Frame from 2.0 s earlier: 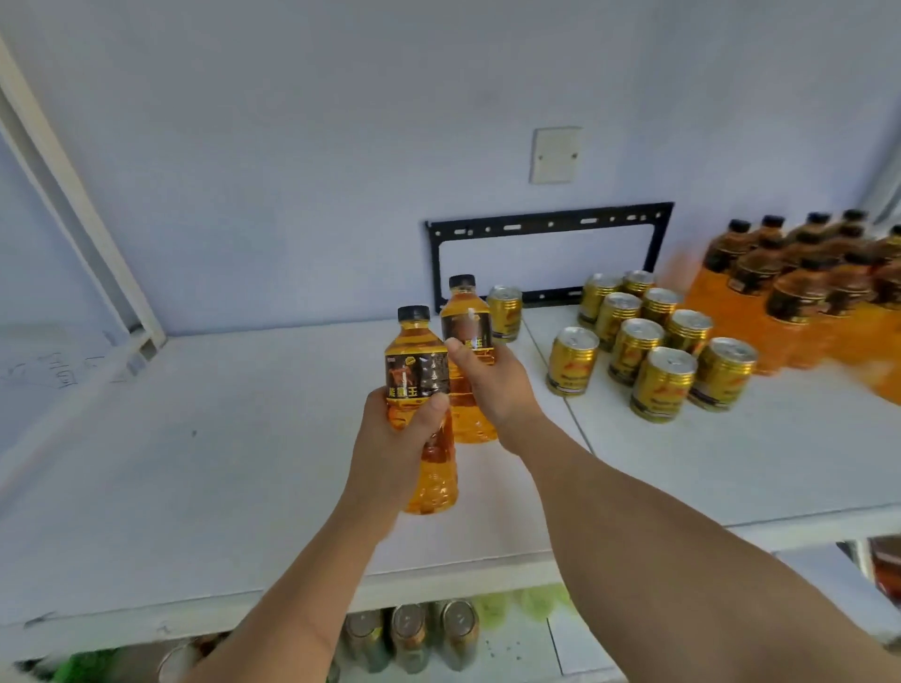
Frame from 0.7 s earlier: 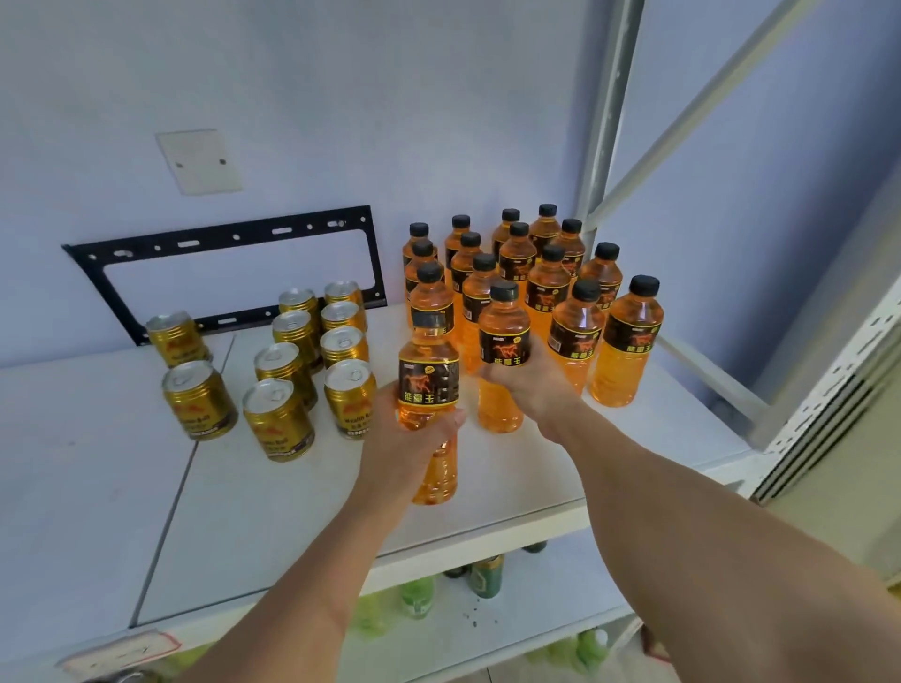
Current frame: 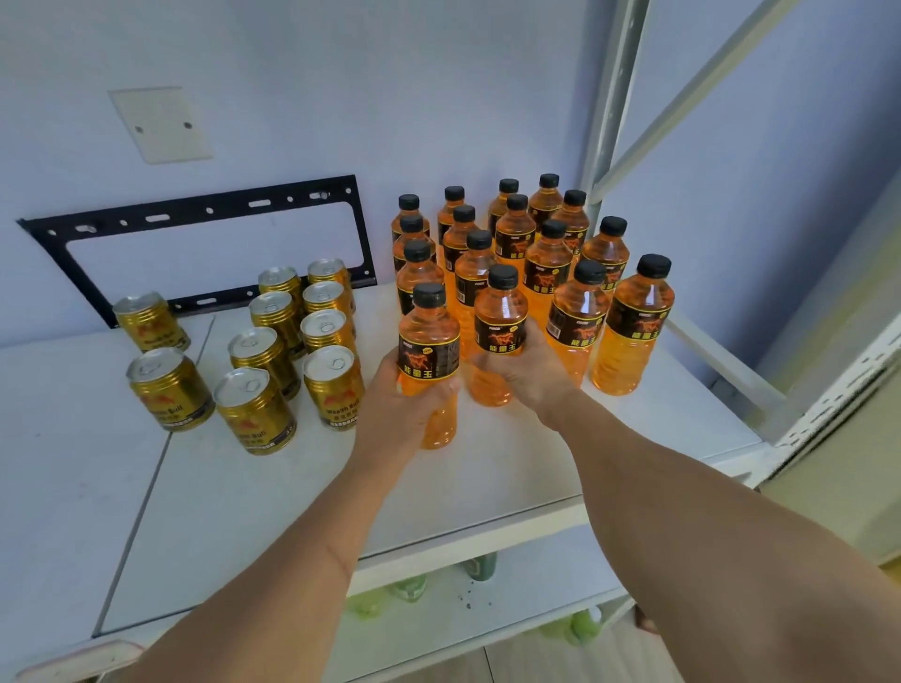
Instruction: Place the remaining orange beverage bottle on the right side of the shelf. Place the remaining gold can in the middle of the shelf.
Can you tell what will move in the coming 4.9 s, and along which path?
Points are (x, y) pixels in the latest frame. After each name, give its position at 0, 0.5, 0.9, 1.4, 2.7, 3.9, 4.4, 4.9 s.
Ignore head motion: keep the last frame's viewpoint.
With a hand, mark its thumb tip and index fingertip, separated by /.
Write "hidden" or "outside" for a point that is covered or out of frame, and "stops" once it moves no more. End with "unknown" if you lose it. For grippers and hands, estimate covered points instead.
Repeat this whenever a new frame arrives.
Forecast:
orange beverage bottle: (429, 368) (432, 350) stops
gold can: (152, 324) (152, 324) (152, 324) (152, 324) (161, 322) (207, 472) (259, 464) (253, 469)
gold can: (170, 389) (170, 389) (170, 389) (170, 389) (193, 376) (286, 525) (347, 506) (336, 453)
left hand: (460, 375)/(425, 342) (461, 361)/(420, 331) (459, 368)/(417, 336) (246, 506)/(243, 496) (166, 328)/(141, 302) (221, 486)/(172, 441) (271, 489)/(227, 436) (204, 459)/(199, 444)
right hand: (467, 353)/(503, 314) (502, 426)/(507, 416) (480, 431)/(481, 428) (312, 512)/(312, 500) (142, 384)/(217, 357) (209, 561)/(300, 490) (283, 535)/(358, 473) (289, 487)/(347, 419)

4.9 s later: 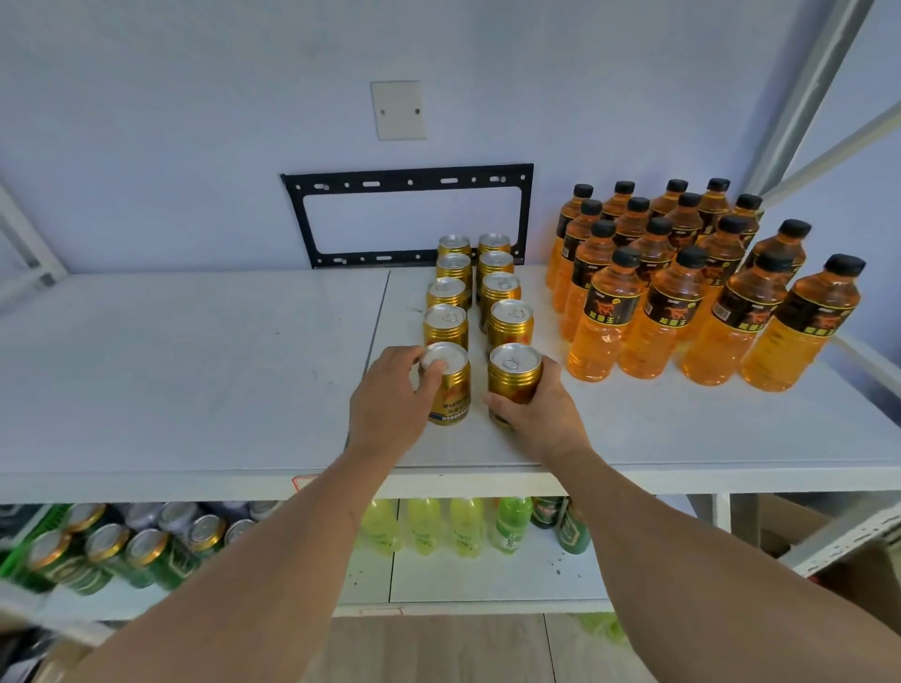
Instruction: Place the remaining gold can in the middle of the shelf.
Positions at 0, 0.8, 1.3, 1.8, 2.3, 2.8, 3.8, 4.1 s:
left hand: (436, 357)/(423, 349) (439, 296)/(424, 291) (437, 230)/(424, 233) (457, 239)/(445, 236) (452, 232)/(428, 237) (464, 258)/(446, 254) (462, 282)/(434, 269) (466, 332)/(450, 305)
right hand: (486, 395)/(528, 355) (508, 294)/(536, 273) (487, 237)/(507, 236) (479, 246)/(504, 241) (481, 247)/(502, 253) (474, 265)/(509, 257) (476, 276)/(518, 276) (486, 321)/(511, 299)

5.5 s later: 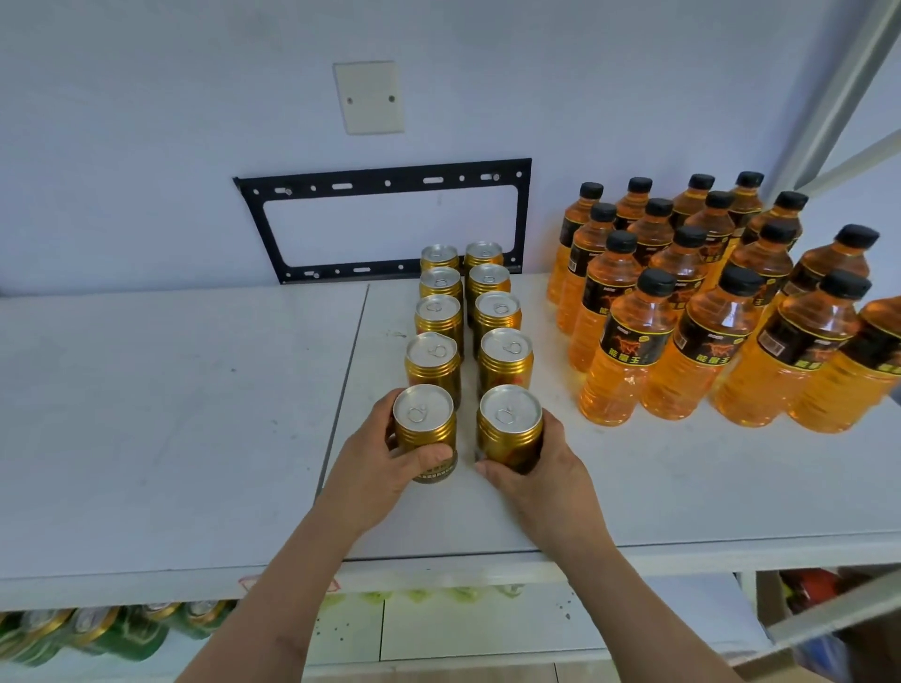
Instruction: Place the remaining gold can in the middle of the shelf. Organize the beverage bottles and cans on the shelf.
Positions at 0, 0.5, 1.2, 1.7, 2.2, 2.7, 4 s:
gold can: (510, 430) (518, 425) (473, 406) stops
left hand: (450, 449)/(422, 390) (449, 449)/(420, 388) (537, 355)/(535, 314) (638, 224)/(615, 196) (612, 171)/(590, 151) (603, 195)/(588, 186) (715, 180)/(699, 175)
right hand: (475, 462)/(525, 402) (473, 458)/(527, 404) (593, 373)/(595, 347) (735, 214)/(729, 214) (663, 153)/(661, 141) (629, 193)/(628, 189) (741, 177)/(743, 179)

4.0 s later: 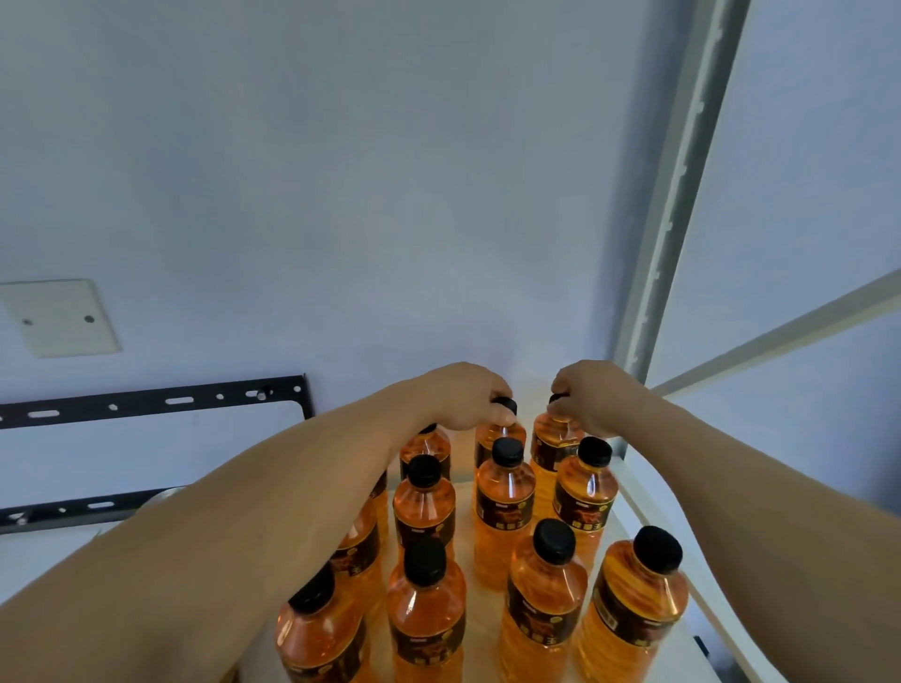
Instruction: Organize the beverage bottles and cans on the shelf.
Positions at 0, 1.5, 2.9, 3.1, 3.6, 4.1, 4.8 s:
orange beverage bottle: (543, 606) (543, 606) (543, 606) (543, 606) (543, 614) (552, 635) (548, 596)
orange beverage bottle: (632, 610) (632, 610) (632, 610) (632, 610) (644, 621) (651, 631) (642, 589)
left hand: (514, 411)/(507, 393) (402, 489)/(391, 451) (341, 596)/(350, 533) (444, 545)/(448, 478) (571, 567)/(555, 528) (603, 568)/(560, 496) outside/(584, 609)
right hand: (551, 400)/(559, 396) (434, 468)/(428, 430) (419, 582)/(418, 513) (525, 540)/(524, 485) (617, 559)/(622, 513) (663, 540)/(658, 498) outside/(661, 620)

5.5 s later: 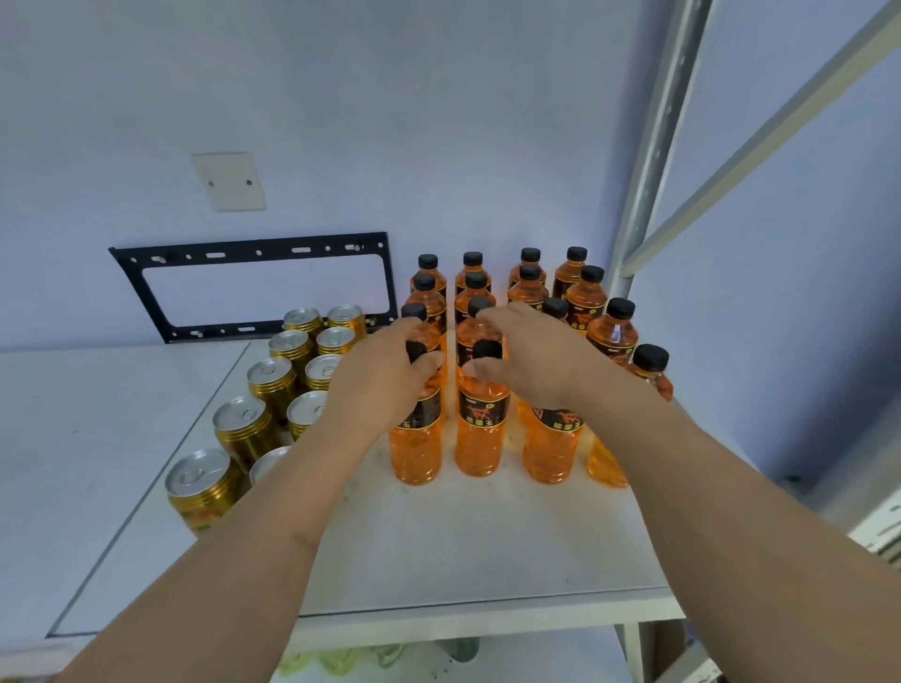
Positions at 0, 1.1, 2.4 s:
orange beverage bottle: (553, 423) (553, 423) (572, 410)
left hand: (437, 343)/(417, 307) (438, 387)/(407, 351) (599, 409)/(535, 359)
right hand: (466, 359)/(473, 311) (455, 449)/(503, 411) (590, 460)/(647, 429)

